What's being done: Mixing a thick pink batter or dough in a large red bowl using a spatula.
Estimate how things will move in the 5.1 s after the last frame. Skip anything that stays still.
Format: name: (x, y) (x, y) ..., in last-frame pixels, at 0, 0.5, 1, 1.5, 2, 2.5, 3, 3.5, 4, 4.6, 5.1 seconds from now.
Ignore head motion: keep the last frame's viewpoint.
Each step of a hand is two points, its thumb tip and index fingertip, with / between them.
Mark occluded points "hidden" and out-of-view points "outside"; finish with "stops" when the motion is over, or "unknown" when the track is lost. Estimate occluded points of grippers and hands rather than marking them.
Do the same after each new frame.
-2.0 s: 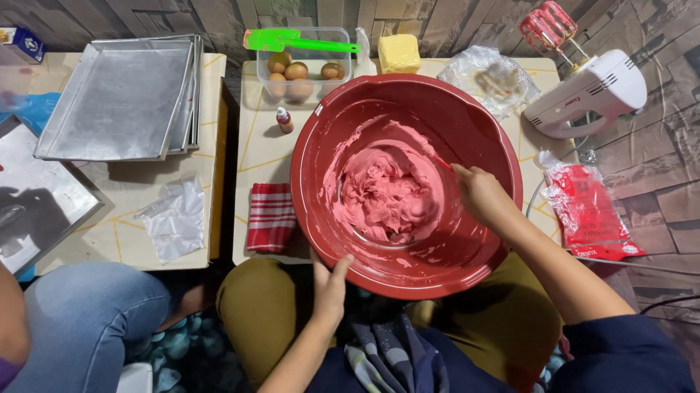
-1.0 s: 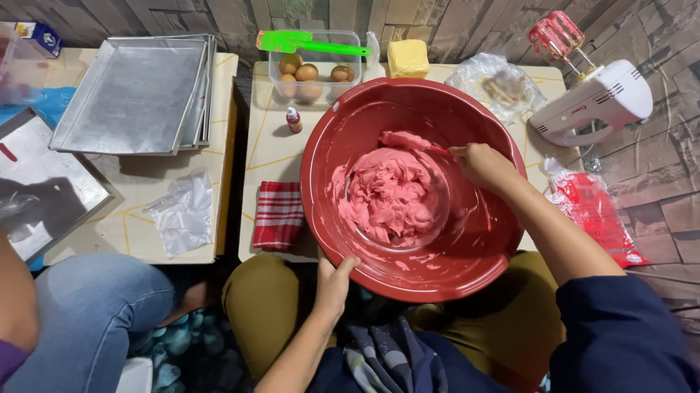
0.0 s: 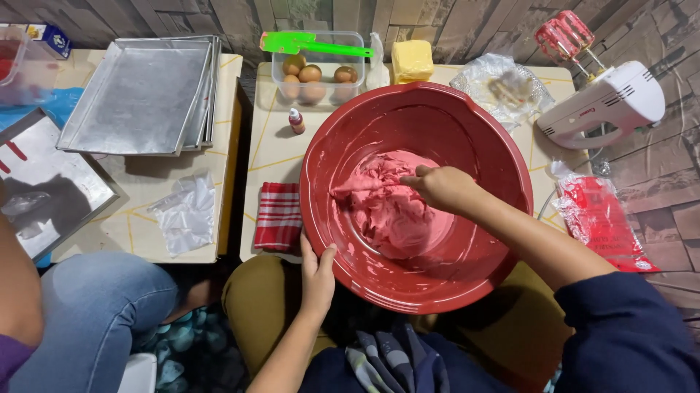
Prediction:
large red mixing bowl: (416, 198) (415, 196) (404, 187) (406, 190) (414, 196) (416, 192) (412, 191) (410, 204) stops
red spatula: (383, 183) (388, 167) (442, 142) (415, 158) (389, 183) (378, 180) (382, 169) (389, 155) (377, 165) (378, 193) (389, 158)
left hand: (337, 245)/(308, 220) (329, 241)/(307, 216) (359, 273)/(327, 246) (348, 268)/(315, 238) (318, 219)/(304, 179) (314, 204)/(301, 169) (311, 193)/(304, 156) (314, 173)/(317, 138) (314, 174)/(318, 137) (324, 263)/(295, 235) (327, 260)/(298, 227)
right hand: (420, 191)/(404, 183) (421, 175)/(410, 173) (470, 151)/(463, 153) (443, 167)/(434, 159) (426, 192)/(414, 185) (414, 185)/(400, 178) (410, 174)/(403, 173) (416, 162)/(407, 155) (405, 171)/(398, 166) (407, 192)/(396, 189) (414, 164)/(404, 159)

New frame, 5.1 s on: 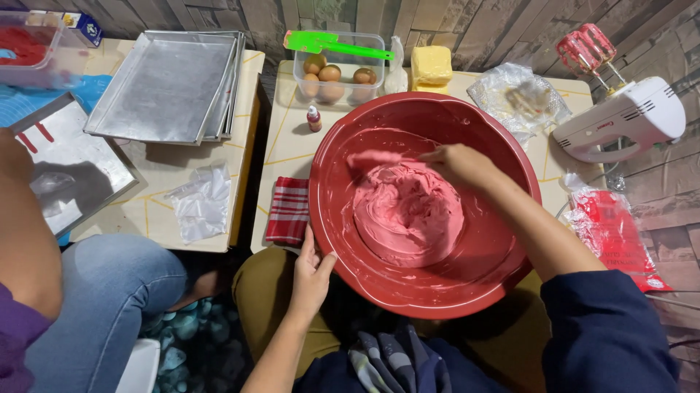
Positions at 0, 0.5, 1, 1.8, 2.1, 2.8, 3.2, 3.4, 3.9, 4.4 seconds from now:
large red mixing bowl: (424, 204) (422, 197) (421, 197) (423, 194) (422, 202) (416, 207) (415, 207) (414, 200) (410, 196) (419, 208)
red spatula: (402, 158) (458, 156) (428, 171) (420, 180) (398, 165) (380, 204) (404, 158) (379, 192) (452, 166) (397, 166)
thick pink dough: (407, 213) (406, 207) (406, 206) (407, 205) (404, 212) (397, 215) (399, 214) (394, 208) (395, 205) (401, 215)
left hand: (337, 254)/(311, 220) (322, 232)/(296, 201) (331, 234)/(306, 204) (331, 226)/(309, 193) (325, 192)/(315, 154) (336, 267)/(308, 247) (328, 249)/(303, 224) (320, 225)/(300, 198) (362, 272)/(319, 250) (332, 247)/(305, 207)
right hand: (427, 166)/(418, 160) (482, 176)/(473, 165) (463, 185)/(449, 177) (454, 188)/(443, 180) (424, 175)/(415, 169) (412, 197)/(394, 197) (430, 173)/(420, 166) (410, 196)/(397, 190) (473, 183)/(462, 173) (424, 171)/(418, 172)

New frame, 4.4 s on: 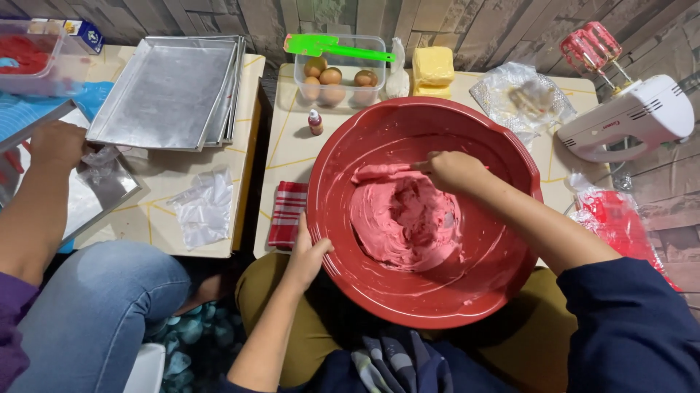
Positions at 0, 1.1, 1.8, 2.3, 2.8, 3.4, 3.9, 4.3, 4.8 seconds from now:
red spatula: (400, 169) (388, 184) (465, 180) (398, 157) (443, 173) (412, 214) (449, 211) (406, 239) (471, 225)
left hand: (335, 252)/(308, 212) (323, 196)/(309, 166) (326, 197)/(312, 172) (327, 200)/(313, 172) (329, 202)/(313, 171) (330, 200)/(314, 172) (326, 198)/(311, 172) (326, 197)/(311, 171) (322, 198)/(317, 174)
right hand: (428, 175)/(421, 175) (406, 181)/(398, 183) (499, 203)/(485, 190) (415, 153)/(407, 152) (428, 198)/(432, 202) (428, 220)/(414, 215) (486, 220)/(472, 218) (424, 243)/(412, 239) (503, 225)/(485, 222)

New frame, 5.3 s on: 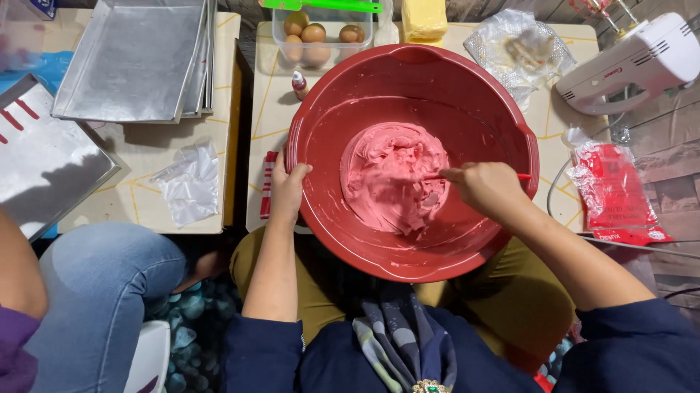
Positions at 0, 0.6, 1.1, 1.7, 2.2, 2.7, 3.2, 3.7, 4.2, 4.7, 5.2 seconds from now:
red spatula: (431, 176) (444, 191) (466, 132) (447, 167) (448, 117) (373, 115) (436, 148) (393, 131) (438, 168) (459, 202) (453, 149)
left hand: (313, 165)/(295, 138) (319, 156)/(309, 126) stops
right hand: (459, 181)/(448, 177) (485, 207)/(460, 191) (491, 149)/(482, 142) (480, 170)/(463, 166) (473, 124)/(465, 122) (381, 116)/(385, 115) (464, 146)/(468, 149) (416, 138)/(403, 136) (479, 186)/(452, 178) (507, 217)/(482, 207) (486, 177)/(467, 158)

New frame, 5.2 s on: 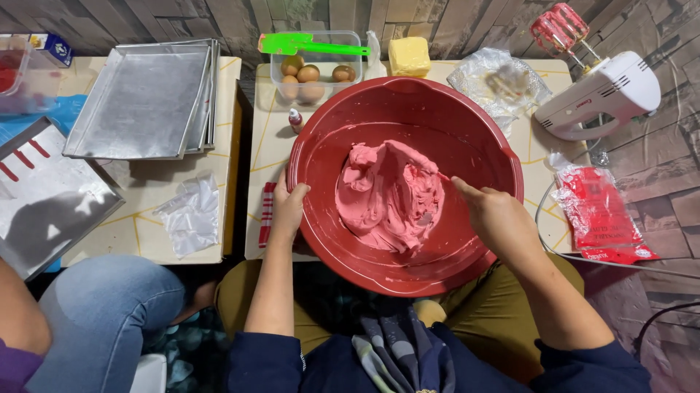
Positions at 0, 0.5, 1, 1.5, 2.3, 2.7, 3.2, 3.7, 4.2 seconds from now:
red spatula: (442, 176) (457, 205) (442, 199) (421, 192) (475, 224) (447, 179) (439, 218) (434, 168) (468, 195)
right hand: (474, 201)/(456, 183) (501, 233)/(478, 209) (456, 219)/(449, 204) (445, 219)/(429, 197) (525, 239)/(493, 223) (486, 200)/(466, 187) (474, 236)/(453, 225) (460, 187)/(445, 171) (503, 223)/(487, 202)

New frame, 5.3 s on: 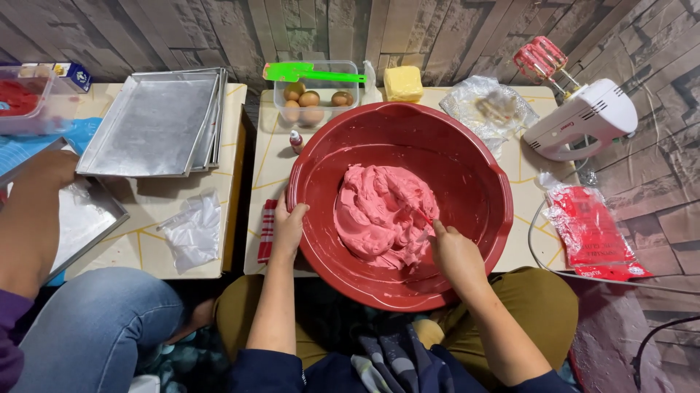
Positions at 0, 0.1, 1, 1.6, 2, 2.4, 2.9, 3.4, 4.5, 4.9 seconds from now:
red spatula: (424, 217) (430, 215) (426, 222) (425, 251) (405, 218) (445, 226) (394, 228) (455, 199) (426, 257) (404, 217)
right hand: (432, 241)/(437, 222) (448, 239)/(441, 223) (453, 236)/(441, 227) (454, 266)/(438, 257) (423, 236)/(410, 228) (462, 241)/(460, 232) (410, 242)/(402, 241) (488, 220)/(492, 218) (458, 267)/(444, 264) (427, 235)/(414, 228)

